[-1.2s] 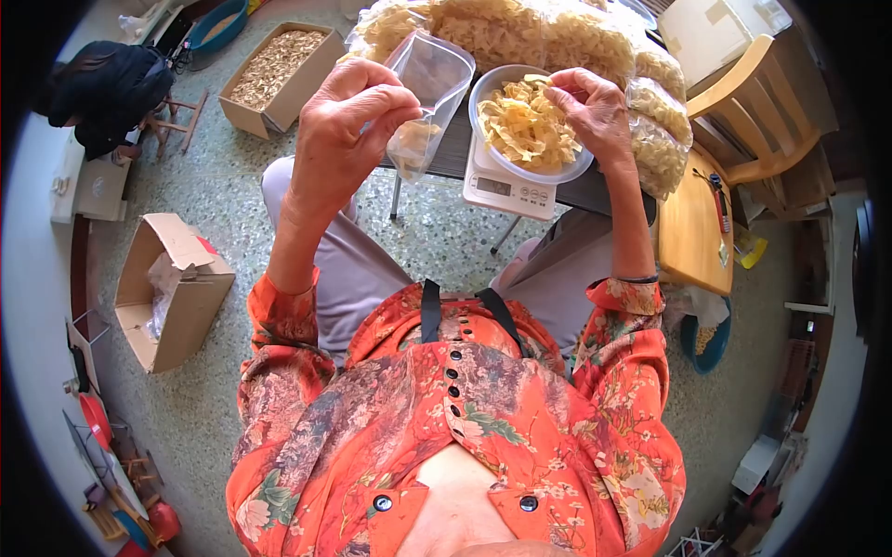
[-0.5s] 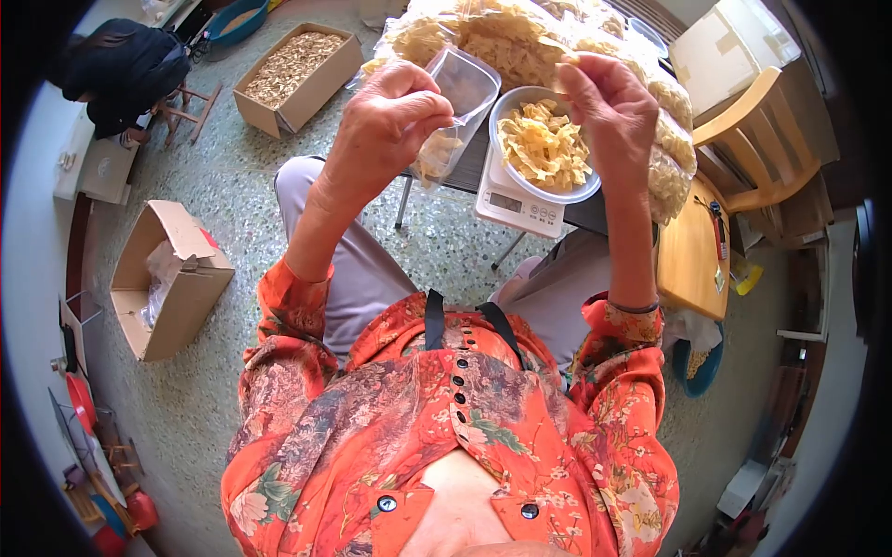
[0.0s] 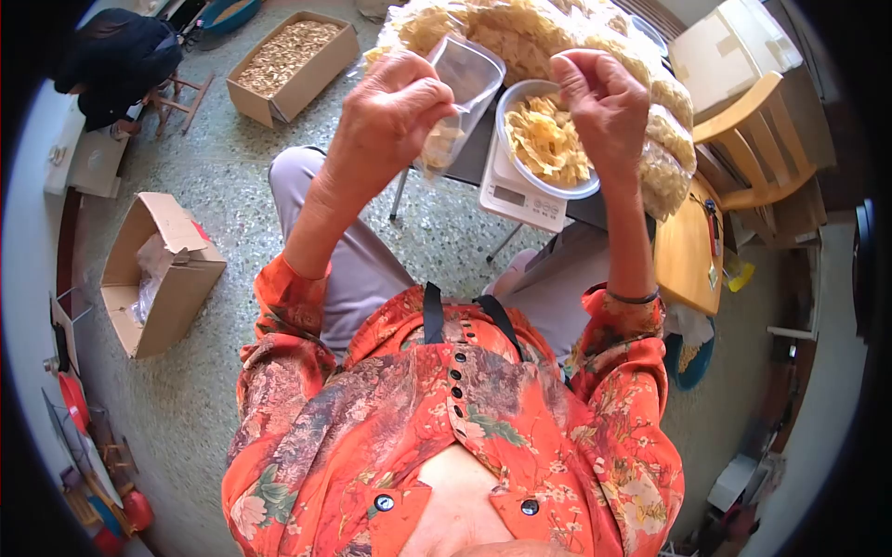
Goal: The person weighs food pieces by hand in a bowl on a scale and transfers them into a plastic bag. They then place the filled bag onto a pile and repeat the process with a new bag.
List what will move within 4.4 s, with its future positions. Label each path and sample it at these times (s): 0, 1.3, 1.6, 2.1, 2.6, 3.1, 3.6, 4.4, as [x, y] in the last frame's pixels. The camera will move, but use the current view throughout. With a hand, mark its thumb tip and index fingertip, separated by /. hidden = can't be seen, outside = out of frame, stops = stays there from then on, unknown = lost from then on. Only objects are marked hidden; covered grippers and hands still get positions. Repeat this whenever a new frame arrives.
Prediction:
crinkled yellow dried food piece: hidden hidden hidden hidden hidden [576, 109] [592, 99] hidden
left hand: [447, 108]/[448, 97] [450, 116]/[460, 106] [446, 112]/[451, 104] [452, 115]/[453, 103] [454, 119]/[457, 105] [456, 117]/[465, 103] [459, 108]/[469, 97] [456, 105]/[449, 96]
right hand: [557, 61]/[558, 60] [558, 76]/[554, 66] [483, 70]/[489, 48] [584, 129]/[581, 120] [548, 122]/[554, 111] [579, 108]/[582, 105] [602, 94]/[602, 94] [579, 94]/[581, 91]

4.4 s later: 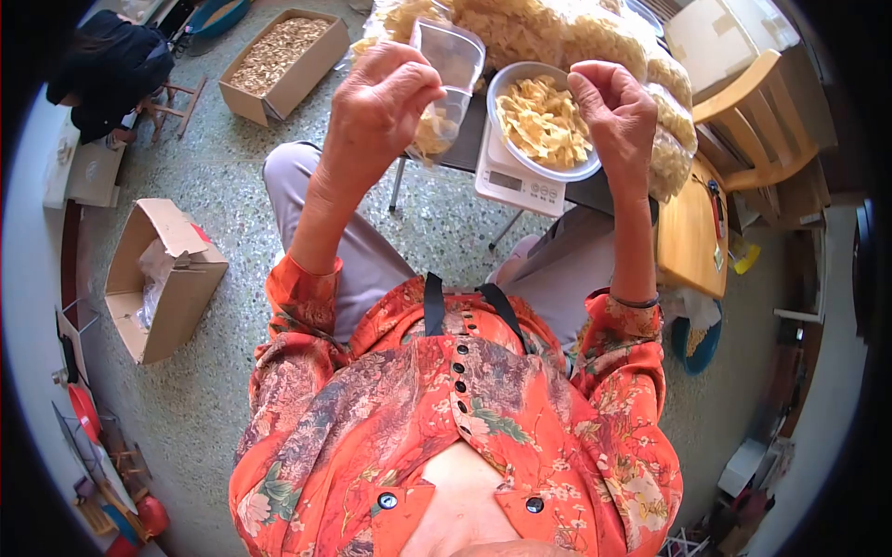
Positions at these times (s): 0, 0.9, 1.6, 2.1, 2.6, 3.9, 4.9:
clear plastic bag: [446, 86] [455, 114] [460, 92] [450, 91] [458, 92] [459, 90] [445, 81]
left hand: [441, 91]/[433, 82] [453, 98]/[455, 89] [464, 101]/[460, 94] [444, 94]/[444, 82] [452, 99]/[452, 87] [454, 97]/[455, 86] [438, 93]/[437, 81]
right hand: [571, 74]/[573, 70] [582, 115]/[585, 108] [488, 56]/[488, 46] [557, 126]/[556, 101] [553, 115]/[553, 105] [598, 90]/[601, 89] [515, 38]/[500, 46]

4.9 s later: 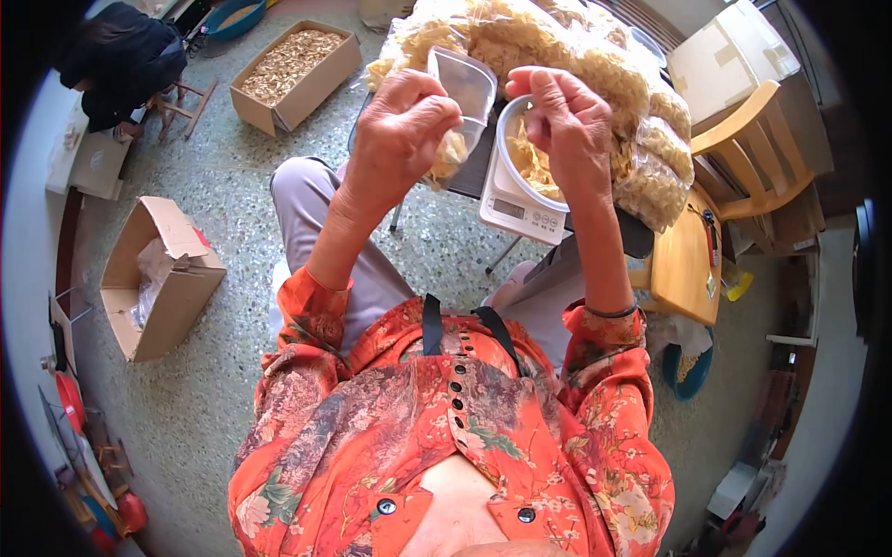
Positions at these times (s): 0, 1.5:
clear plastic bag: [461, 111] [485, 118]
left hand: [453, 123]/[454, 111] [482, 131]/[483, 119]
right hand: [530, 75]/[514, 80] [590, 79]/[588, 87]

